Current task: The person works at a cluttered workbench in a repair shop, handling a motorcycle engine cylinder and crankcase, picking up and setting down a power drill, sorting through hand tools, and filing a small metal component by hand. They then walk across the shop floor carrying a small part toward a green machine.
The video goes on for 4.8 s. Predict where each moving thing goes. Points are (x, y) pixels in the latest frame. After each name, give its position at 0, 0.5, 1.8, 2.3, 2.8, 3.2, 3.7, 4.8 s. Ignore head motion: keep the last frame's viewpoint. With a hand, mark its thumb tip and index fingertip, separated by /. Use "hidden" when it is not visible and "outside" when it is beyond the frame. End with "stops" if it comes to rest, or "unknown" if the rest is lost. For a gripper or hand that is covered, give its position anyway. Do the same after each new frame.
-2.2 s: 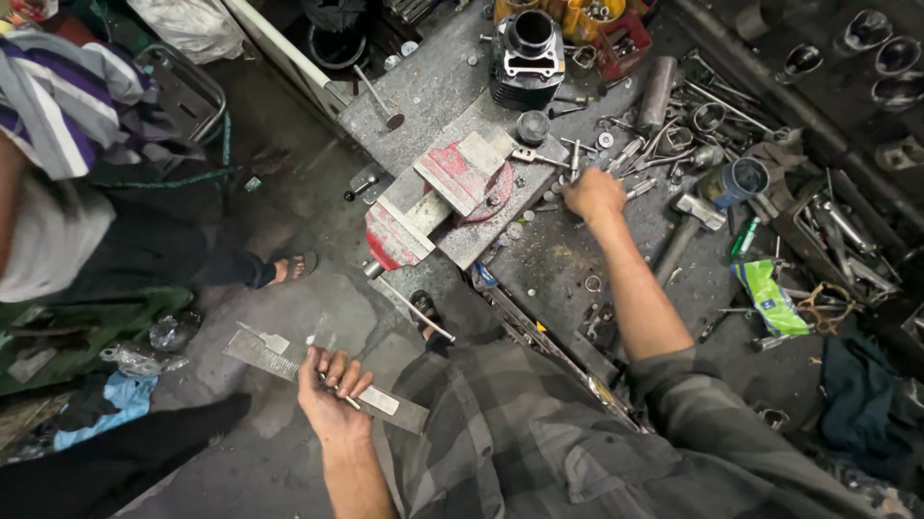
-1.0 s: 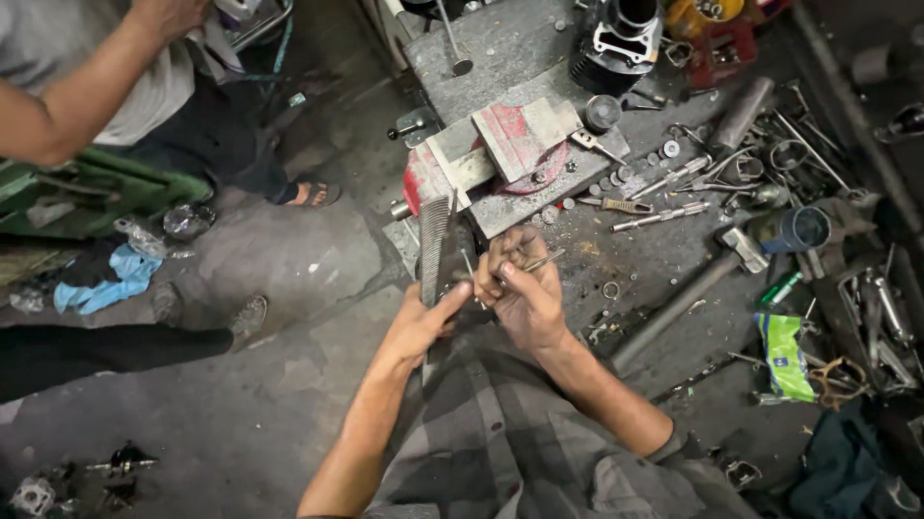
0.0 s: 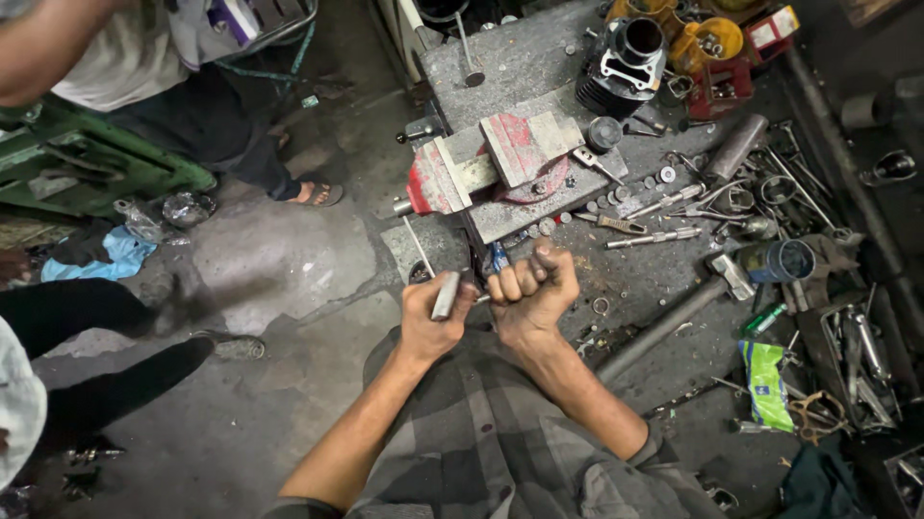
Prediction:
large flat file: (446, 297) (445, 269) (443, 272) (474, 271) (439, 257) (432, 252) (441, 259) (408, 264)
small flat file with tang: (452, 250) (452, 255) hidden hidden hidden hidden hidden (421, 238)
T-handle tap wrench: (488, 297) (490, 301) (521, 300) (520, 309) (476, 306) (484, 320) (499, 310) (474, 296)
thin threading tap: hidden hidden hidden hidden hidden (526, 324) (540, 314) (505, 307)
left hand: (470, 284)/(463, 287) (474, 280)/(470, 287) (496, 279)/(496, 291) (504, 288)/(493, 287) (471, 270)/(453, 275) (477, 273)/(467, 286) (478, 277)/(478, 278) (453, 276)/(454, 275)
right hand: (546, 248)/(546, 277) (578, 243)/(545, 254) (590, 258)/(596, 272) (622, 244)/(593, 243) (510, 318)/(505, 308) (543, 343)/(556, 332) (551, 328)/(563, 320) (513, 322)/(520, 318)

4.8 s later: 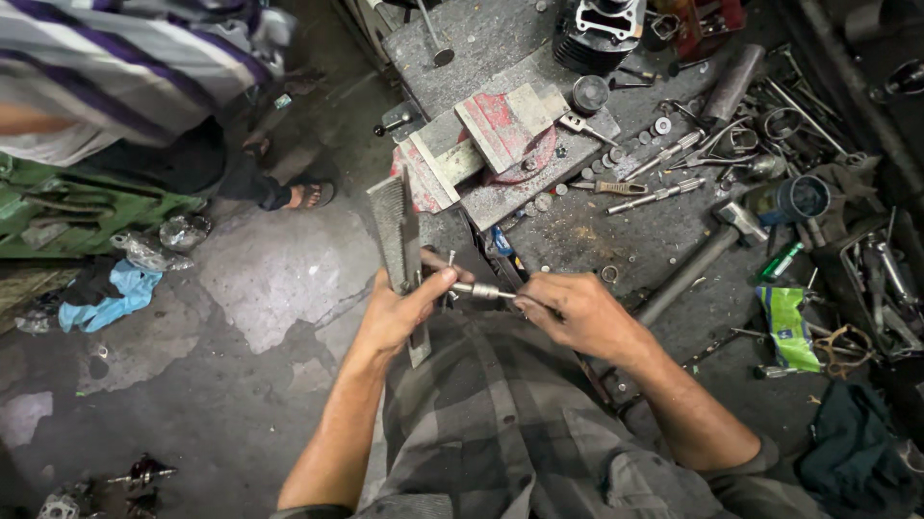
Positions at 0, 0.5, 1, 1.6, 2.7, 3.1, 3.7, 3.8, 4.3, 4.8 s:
large flat file: (403, 267) (432, 281) (449, 402) (479, 435) (484, 314) (439, 289) (483, 423) (481, 437) (472, 413) (500, 403)
T-handle tap wrench: (475, 290) (485, 310) (512, 389) (517, 382) (508, 320) (487, 310) (511, 360) (512, 367) (512, 361) (510, 354)
thin threading tap: (508, 296) (520, 309) (558, 385) (556, 373) hidden hidden (543, 349) (543, 353) (540, 351) (537, 347)
left hand: (450, 272)/(451, 270) (454, 305)/(456, 316) (464, 422)/(469, 415) (454, 434)/(482, 404) (485, 334)/(484, 322) (465, 316)/(467, 312) (466, 423)/(492, 383) (467, 426)/(493, 386) (455, 417)/(491, 381) (459, 410)/(493, 372)
right hand: (519, 310)/(526, 305) (535, 324)/(546, 311) (592, 386)/(606, 378) (580, 377)/(598, 363) (504, 328)/(499, 312) (517, 317)/(513, 323) (580, 358)/(569, 349) (581, 361)/(566, 350) (580, 362)/(558, 347) (570, 360)/(559, 350)

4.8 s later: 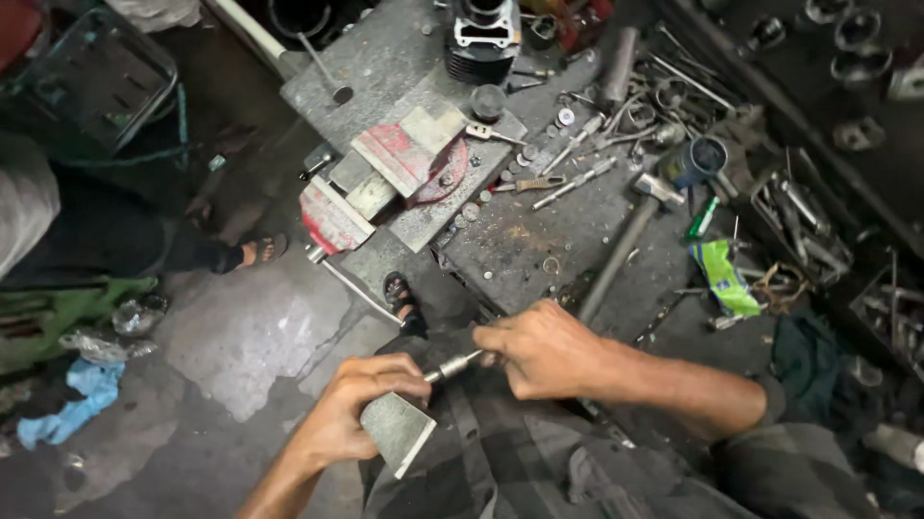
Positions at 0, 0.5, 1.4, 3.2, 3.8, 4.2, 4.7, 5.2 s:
large flat file: (396, 428) (491, 322) (547, 240) stops
T-handle tap wrench: (448, 369) (532, 278) (620, 336) (607, 184) (503, 277) (445, 308) (453, 333) (403, 279)
thin threading tap: (475, 355) (555, 244) (635, 306) hidden hidden hidden hidden hidden
left hand: (404, 437)/(429, 391) (494, 331)/(510, 302) (570, 230)/(574, 188) (600, 196)/(593, 200) (495, 254)/(508, 274) (433, 322)/(449, 334) (436, 317)/(458, 315) (398, 283)/(408, 276)
right hand: (509, 360)/(497, 353) (553, 284)/(508, 282) (622, 335)/(597, 332) (771, 320)/(773, 311) (753, 290)/(767, 282) (536, 212)/(527, 208) outside (460, 172)/(447, 162)

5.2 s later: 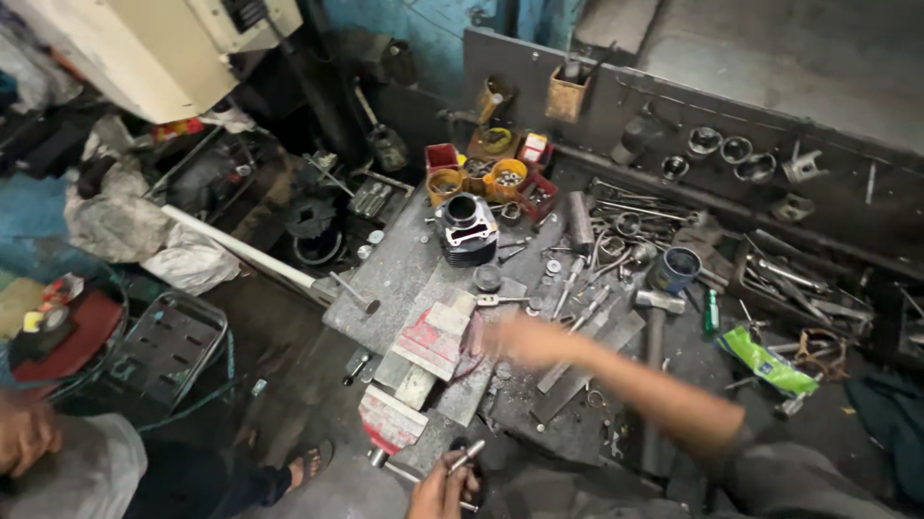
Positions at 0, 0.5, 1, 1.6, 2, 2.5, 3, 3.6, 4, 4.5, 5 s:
large flat file: (585, 372) (585, 372) (585, 372) (585, 372) (585, 372) (585, 372) (585, 372) (594, 373) (608, 389) (618, 388) (610, 393)
T-handle tap wrench: (463, 458) (470, 433) (473, 503) (504, 470) (496, 469) (507, 466) stops
left hand: (460, 465)/(467, 454) (486, 437)/(479, 417) (485, 506)/(483, 482) (493, 433)/(505, 461) (485, 438)/(497, 460) (472, 435)/(505, 430) (485, 433)/(506, 431) (486, 436)/(518, 435) (489, 438)/(511, 432) stops
right hand: (488, 346)/(474, 340) (525, 223)/(533, 237) (551, 235)/(547, 234) (577, 369)/(573, 355) (564, 358)/(591, 326) (573, 363)/(575, 344) (577, 366)/(568, 354) (585, 409)/(564, 379) (615, 427)/(590, 398) (589, 376)/(609, 373) (541, 441)/(543, 429)

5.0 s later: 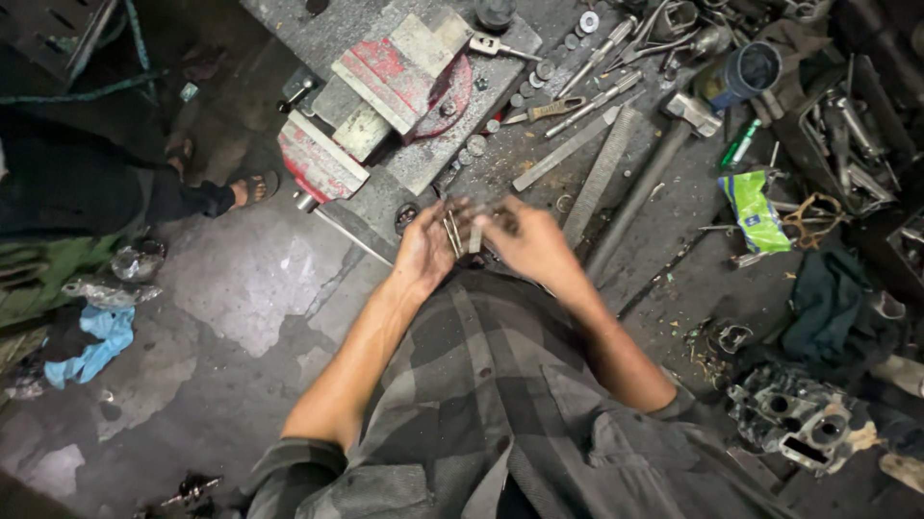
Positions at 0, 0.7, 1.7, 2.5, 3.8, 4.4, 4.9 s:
small flat file with tang: (572, 144) (570, 150) (548, 182) stops
T-handle tap wrench: (453, 235) (426, 233) (419, 228) (416, 239) (442, 221) (443, 221) (449, 224)
flat-bodied bar tap wrench: (497, 48) (497, 48) (500, 43) (589, 45) hidden hidden hidden
left hand: (439, 204)/(463, 204) (418, 195)/(428, 224) (412, 188)/(421, 220) (409, 199)/(416, 228) (455, 232)/(453, 227) (455, 233)/(454, 227) (463, 232)/(460, 227)
right hand: (492, 222)/(499, 211) (563, 173)/(561, 145) (532, 50)/(540, 43) (593, 49)/(600, 53) (489, 85)/(493, 66) (487, 90)/(493, 57) (488, 91)/(498, 71)

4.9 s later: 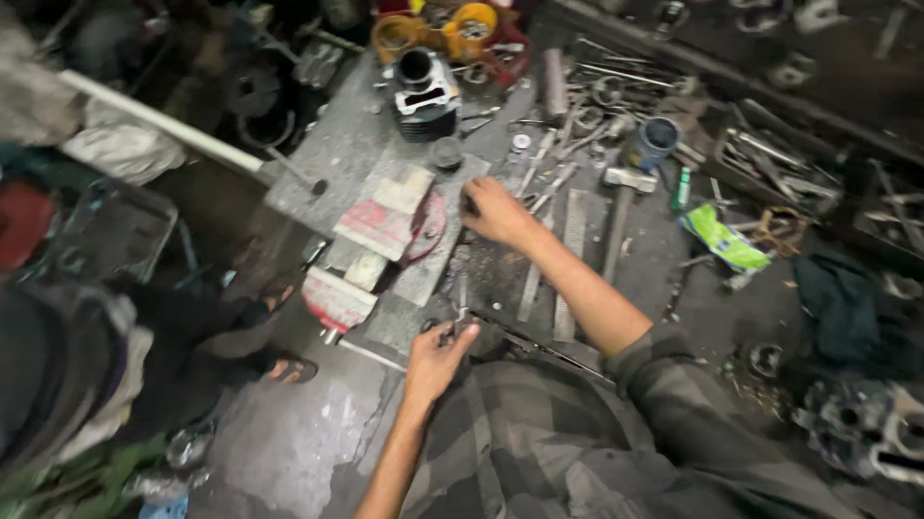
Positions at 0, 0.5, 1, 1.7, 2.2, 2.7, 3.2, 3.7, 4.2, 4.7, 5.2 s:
large flat file: (570, 259) (570, 259) (570, 259) (570, 259) (570, 259) (570, 259) (568, 256) (573, 255) (582, 291) (607, 269) (558, 298)
small flat file with tang: (533, 274) (533, 274) (533, 274) (533, 274) (533, 274) (533, 274) (533, 274) (557, 253) (578, 280) (607, 262) (556, 291)
T-handle tap wrench: (459, 326) (463, 326) (485, 315) (480, 323) (486, 321) (482, 317) (465, 305) (457, 310) (468, 306) (476, 305) (473, 315)
thin threading tap: (463, 290) (463, 290) (484, 281) (479, 290) (486, 289) (481, 283) (460, 272) (451, 279) (464, 274) (474, 271) (467, 281)
left hand: (473, 330)/(470, 327) (478, 329)/(478, 327) (490, 317)/(496, 321) (484, 324)/(488, 329) (490, 324)/(496, 329) (485, 319)/(492, 324) (467, 304)/(475, 311) (461, 310)/(468, 316) (471, 305)/(478, 312) (478, 304)/(486, 311) (475, 313)/(485, 319)
right hand: (462, 214)/(465, 198) (694, 135)/(702, 126) (663, 212)/(669, 205) (595, 277)/(630, 270) (598, 285)/(639, 270) (584, 293)/(588, 264) (528, 277)/(562, 238) (554, 276)/(582, 236) (569, 264)/(603, 241) (589, 223)/(579, 237) (544, 268)/(540, 280)

